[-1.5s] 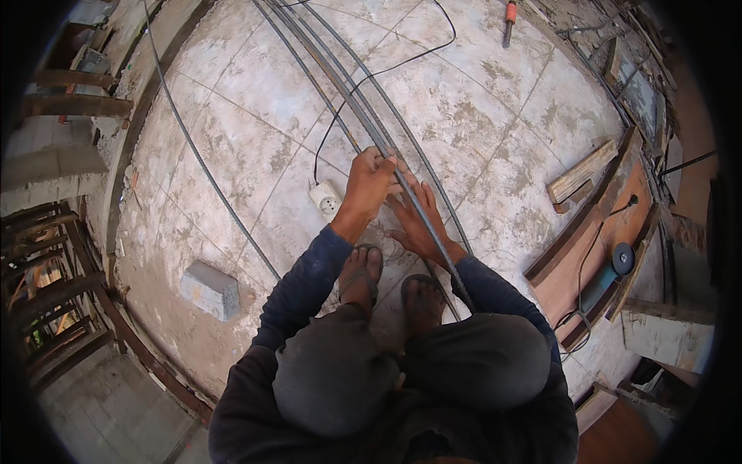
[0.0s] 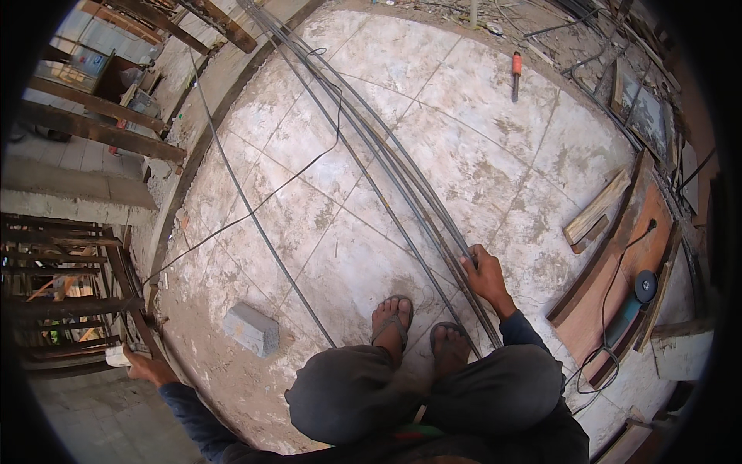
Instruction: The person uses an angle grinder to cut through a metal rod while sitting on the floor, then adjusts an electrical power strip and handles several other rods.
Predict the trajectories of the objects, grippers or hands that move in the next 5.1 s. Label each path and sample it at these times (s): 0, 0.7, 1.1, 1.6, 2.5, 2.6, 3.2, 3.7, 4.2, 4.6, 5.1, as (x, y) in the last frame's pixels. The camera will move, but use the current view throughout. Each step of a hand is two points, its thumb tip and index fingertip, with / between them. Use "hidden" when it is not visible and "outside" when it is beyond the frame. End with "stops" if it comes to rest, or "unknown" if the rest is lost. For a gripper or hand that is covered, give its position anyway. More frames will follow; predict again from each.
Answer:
white power strip with black cord: (117, 356) (172, 413) (158, 316) (458, 182) (473, 211) (473, 203) (464, 204) (316, 253) (307, 253) (308, 266) (255, 350)
bundle of long steel rods: (392, 166) (383, 156) (387, 157) (397, 180) (413, 209) (415, 209) (415, 208) (402, 197) (393, 174) (374, 152) (360, 126)
left hand: (119, 345)/(125, 354) (166, 407)/(180, 422) (157, 313)/(155, 312) (473, 235)/(439, 187) (405, 222)/(416, 227) (415, 231)/(431, 238) (455, 255)/(472, 257) (459, 270)/(469, 265) (366, 211)/(357, 198) (327, 233)/(329, 237) (155, 375)/(171, 385)
right hand: (463, 259)/(469, 255) (450, 269)/(459, 265) (451, 269)/(460, 268) (453, 197)/(468, 184) (479, 211)/(488, 202) (480, 206)/(487, 198) (474, 213)/(478, 192) (436, 250)/(451, 236) (434, 263)/(459, 231) (427, 268)/(454, 224) (442, 257)/(453, 235)

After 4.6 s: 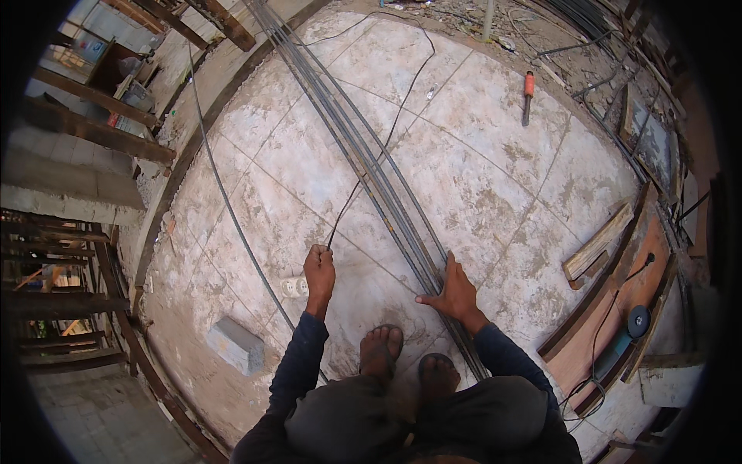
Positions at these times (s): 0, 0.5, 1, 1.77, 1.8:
white power strip with black cord: (297, 287) (241, 371) (225, 446) (170, 352) (166, 349)
bundle of long steel rods: (373, 172) (360, 141) (337, 115) (335, 94) (335, 94)
left hand: (318, 253)/(320, 257) (140, 397)/(156, 407) outside (104, 364)/(118, 380) (102, 357)/(113, 376)
right hand: (421, 298)/(453, 253) (438, 285)/(451, 263) (438, 285)/(443, 268) (505, 318)/(518, 303) (510, 328)/(522, 314)

